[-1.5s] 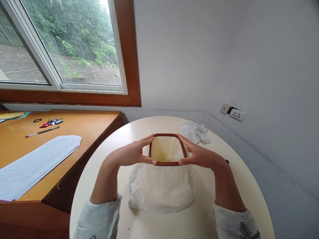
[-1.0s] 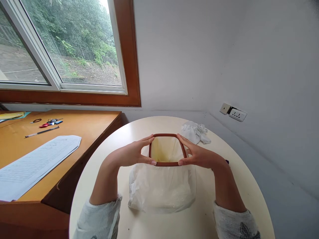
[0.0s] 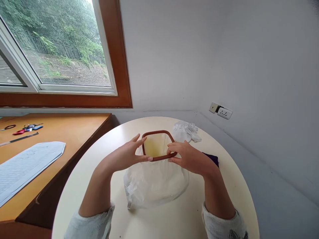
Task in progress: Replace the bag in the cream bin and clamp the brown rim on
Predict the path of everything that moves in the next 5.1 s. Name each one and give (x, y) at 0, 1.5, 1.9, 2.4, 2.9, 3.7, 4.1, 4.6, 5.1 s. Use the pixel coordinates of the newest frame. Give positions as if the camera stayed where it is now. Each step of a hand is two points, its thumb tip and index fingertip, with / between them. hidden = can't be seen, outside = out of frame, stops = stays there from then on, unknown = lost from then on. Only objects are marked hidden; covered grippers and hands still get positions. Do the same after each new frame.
cream plastic bin: (158, 158) (175, 155) (189, 157) (192, 153) (193, 151) (208, 150) stops
brown bin rim: (159, 145) (177, 141) (192, 142) (193, 138) (192, 135) (209, 133) stops
translucent white liner bag: (156, 181) (170, 175) (184, 171) (187, 166) (195, 161) (206, 160) stops
dark purple cloth: (212, 160) (212, 160) (212, 160) (212, 160) (230, 173) (224, 194) stops
left hand: (151, 158)/(150, 139) (151, 151)/(150, 138) (151, 152)/(151, 139) (168, 166)/(165, 152) (195, 171)/(182, 151) (190, 179)/(185, 157) (146, 222)/(150, 187) unknown
right hand: (171, 158)/(171, 161) (188, 152)/(188, 154) (206, 154)/(206, 156) (226, 147)/(218, 145) (229, 184)/(219, 172) (231, 212)/(223, 202) (184, 226)/(177, 199) unknown

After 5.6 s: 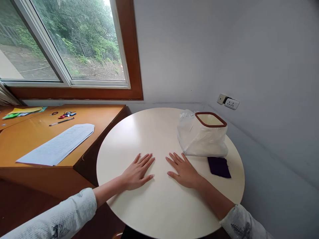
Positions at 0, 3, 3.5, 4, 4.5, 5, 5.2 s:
cream plastic bin: (210, 132) (163, 133) (162, 130) (162, 127) (163, 126) (164, 121) (163, 120)
brown bin rim: (211, 119) (163, 119) (162, 118) (162, 111) (201, 127) (200, 135) (200, 135)
translucent white liner bag: (203, 140) (164, 150) (164, 148) (164, 146) (168, 144) (168, 142) (167, 141)

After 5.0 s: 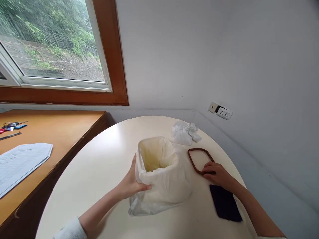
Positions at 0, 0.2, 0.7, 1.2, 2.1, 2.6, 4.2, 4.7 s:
brown bin rim: (201, 161) (200, 162) (205, 169) stops
translucent white liner bag: (161, 181) (160, 180) (160, 179) (156, 176) (153, 162) (147, 160) (114, 91) (109, 104)
left hand: (151, 184)/(139, 150) (142, 190)/(137, 151) (133, 163)/(132, 159) (131, 151)/(129, 153) (88, 156)/(91, 151) (66, 163)/(65, 161) unknown
right hand: (203, 173)/(203, 175) (205, 176)/(203, 176) (183, 159)/(184, 163) (180, 149)/(180, 153) (211, 160)/(200, 143) (214, 145)/(217, 147) (124, 131)/(130, 104) (155, 120)/(157, 121)

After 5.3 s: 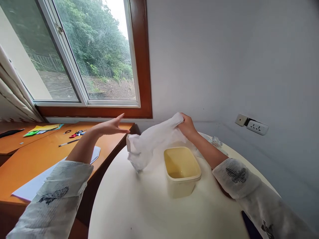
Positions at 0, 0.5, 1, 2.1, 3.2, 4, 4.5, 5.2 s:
cream plastic bin: (182, 171) (182, 171) (182, 171) (182, 171) (176, 153) (175, 148) stops
translucent white liner bag: (152, 141) (156, 146) (126, 176) stops
knotted white trash bag: (213, 142) (213, 142) (213, 142) (207, 145) (216, 154) (202, 185) (191, 190) (187, 185)
left hand: (129, 132)/(128, 116) (158, 143)/(153, 125) (129, 158)/(134, 140) (166, 186)/(156, 148) (169, 156)/(168, 144) (193, 172)/(192, 171) (187, 173)/(190, 177) (185, 164)/(188, 167)
right hand: (177, 125)/(175, 121) (165, 117)/(164, 116) (184, 129)/(183, 125) (210, 143)/(216, 136) (218, 137)/(219, 138) (203, 163)/(208, 165) (210, 154)/(208, 158) (198, 173)/(197, 175)

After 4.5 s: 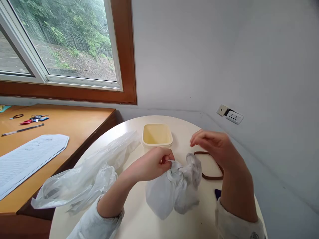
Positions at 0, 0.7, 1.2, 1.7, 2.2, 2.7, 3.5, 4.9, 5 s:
knotted white trash bag: (172, 186) (168, 180) (168, 181) (167, 177) (167, 186) (163, 181) (164, 178) (168, 178) (168, 179)
left hand: (169, 164)/(172, 167) (167, 154)/(170, 157) (175, 161)/(172, 165) (169, 154)/(162, 160) (173, 156)/(165, 166) (171, 154)/(161, 162) (168, 151)/(155, 159) (171, 149)/(158, 157) (171, 151)/(158, 159)
right hand: (195, 143)/(193, 148) (181, 162)/(179, 165) (182, 163)/(178, 165) (181, 162)/(182, 167) (179, 162)/(179, 161) (176, 169)/(181, 164) (173, 155)/(180, 154) (176, 151)/(178, 151) (175, 151)/(178, 152)

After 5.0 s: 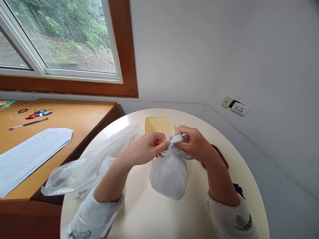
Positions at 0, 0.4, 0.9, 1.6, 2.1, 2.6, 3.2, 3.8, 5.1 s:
knotted white trash bag: (170, 169) (159, 174) (166, 174) (167, 164) (170, 165) (173, 164) (169, 161) (172, 158) (172, 161)
left hand: (172, 142)/(160, 150) (171, 142)/(167, 145) (170, 147)/(167, 156) (164, 140)/(166, 143) (168, 145)/(174, 146) (175, 147)/(175, 147) (165, 134)/(159, 134) (153, 121)/(153, 118) (144, 118)/(143, 109)
right hand: (177, 143)/(180, 143) (172, 148)/(179, 148) (170, 147)/(172, 143) (174, 144)/(175, 138) (173, 145)/(167, 137) (175, 145)/(176, 143) (181, 149)/(171, 140) (184, 156)/(190, 166) (177, 155)/(182, 155)

